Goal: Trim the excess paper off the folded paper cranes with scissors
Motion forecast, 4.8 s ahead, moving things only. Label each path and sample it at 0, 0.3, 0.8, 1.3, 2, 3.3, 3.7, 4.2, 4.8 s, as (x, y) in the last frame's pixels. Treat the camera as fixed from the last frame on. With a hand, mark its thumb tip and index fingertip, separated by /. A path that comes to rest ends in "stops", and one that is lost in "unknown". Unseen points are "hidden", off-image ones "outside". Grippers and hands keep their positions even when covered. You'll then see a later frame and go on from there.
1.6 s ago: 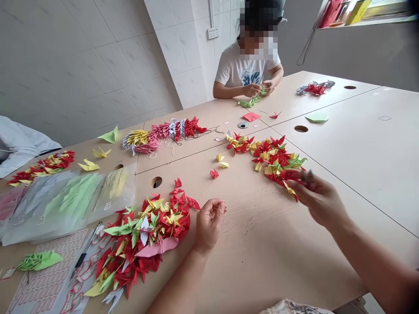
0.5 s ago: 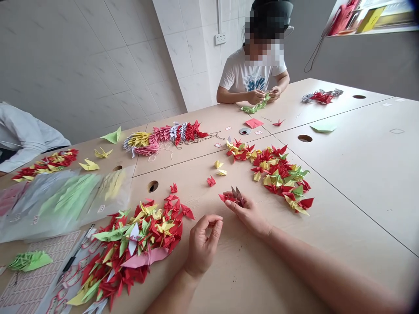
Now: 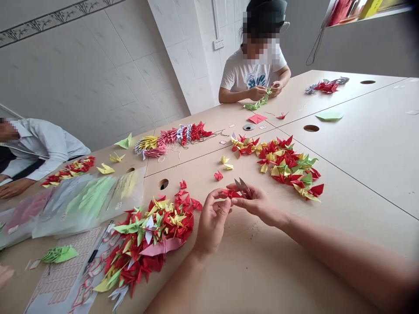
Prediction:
small metal thread snips: (244, 188) (238, 178) (214, 176) (216, 178) (224, 176) (231, 184) (229, 182) (222, 183) (222, 188)
red paper crane: (228, 194) (222, 189) (190, 200) (196, 200) (198, 193) (204, 200) (202, 196) (195, 196) (196, 196)
left hand: (228, 199)/(227, 193) (218, 187)/(217, 187) (187, 194)/(186, 201) (196, 187)/(191, 193) (198, 204)/(194, 187) (206, 204)/(201, 204) (206, 199)/(198, 197) (201, 199)/(192, 195) (201, 199)/(196, 192)
right hand: (228, 195)/(223, 189) (216, 205)/(214, 187) (189, 202)/(191, 200) (197, 206)/(189, 197) (196, 205)/(193, 191) (206, 202)/(216, 207) (204, 198)/(211, 204) (219, 193)/(204, 182) (229, 197)/(210, 180)

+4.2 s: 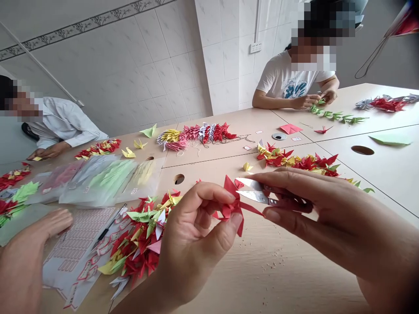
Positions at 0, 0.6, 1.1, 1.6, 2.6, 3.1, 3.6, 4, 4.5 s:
small metal thread snips: (270, 196) (268, 202) (261, 200) (263, 193) (273, 204) (276, 210) (274, 207) (267, 204) (267, 204)
red paper crane: (234, 205) (236, 206) (235, 201) (229, 192) (236, 200) (239, 203) (241, 203) (237, 206) (236, 207)
left hand: (241, 210)/(232, 204) (241, 211)/(238, 201) (240, 206)/(238, 192) (236, 193)/(229, 172) (239, 203)/(227, 189) (242, 206)/(231, 192) (242, 210)/(232, 192) (231, 201)/(221, 187) (239, 227)/(220, 194)
right hand: (262, 208)/(245, 190) (274, 215)/(255, 189) (267, 206)/(248, 193) (263, 199)/(248, 178) (278, 209)/(274, 210) (278, 221)/(272, 221) (276, 213)/(283, 226) (269, 210)/(286, 238) (252, 222)/(264, 220)

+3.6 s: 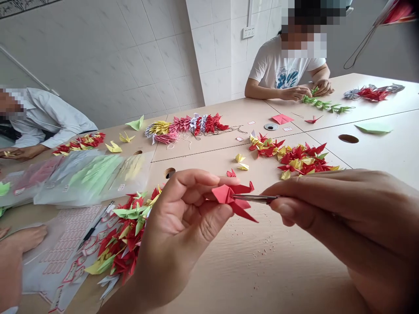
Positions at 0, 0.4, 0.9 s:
left hand: (231, 204)/(219, 185) (218, 195)/(206, 179) (228, 222)/(203, 188)
right hand: (267, 205)/(274, 218) (259, 202)/(277, 230) (240, 218)/(254, 213)

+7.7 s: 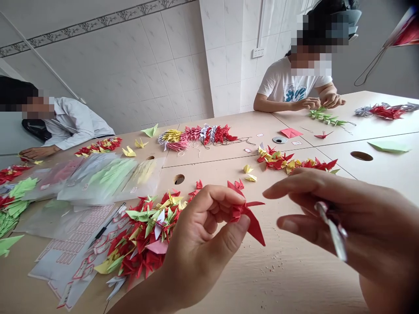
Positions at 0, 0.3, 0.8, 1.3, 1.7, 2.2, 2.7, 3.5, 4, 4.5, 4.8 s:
small metal thread snips: (332, 227) (298, 227) (298, 225) (291, 213) (289, 209) (280, 207) (278, 202) (274, 194) (276, 198) (280, 202) (278, 202)
red paper crane: (243, 210) (249, 217) (250, 220) (248, 216) (248, 211) (241, 197) (239, 196) (247, 206) (248, 210) (253, 215) (251, 214)
left hand: (253, 216)/(243, 208) (263, 224)/(247, 217) (252, 221)/(245, 223) (245, 208)/(247, 217) (262, 222)/(246, 213) (256, 210)/(240, 197) (236, 201)/(234, 190) (246, 209)/(244, 201) (247, 213)/(250, 200) (245, 217)/(246, 199) (244, 216)/(236, 211)
right hand: (274, 218)/(269, 201) (253, 220)/(252, 221) (253, 221)/(261, 224) (251, 224)/(261, 221) (252, 213)/(257, 215) (253, 209)/(251, 209) unknown

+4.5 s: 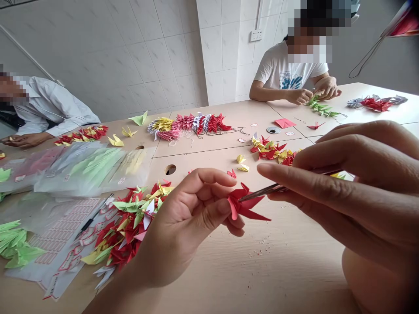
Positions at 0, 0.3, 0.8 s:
left hand: (233, 206)/(234, 187) (232, 204)/(223, 200) (240, 213)/(227, 205)

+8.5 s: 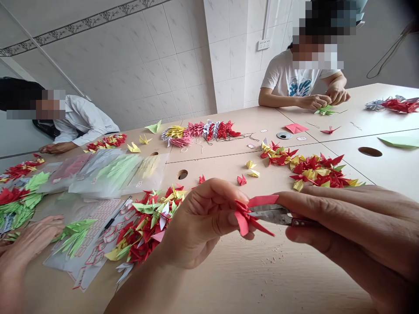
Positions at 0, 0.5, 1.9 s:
right hand: (292, 234)/(269, 209) (257, 248)/(244, 202) (295, 245)/(266, 209)

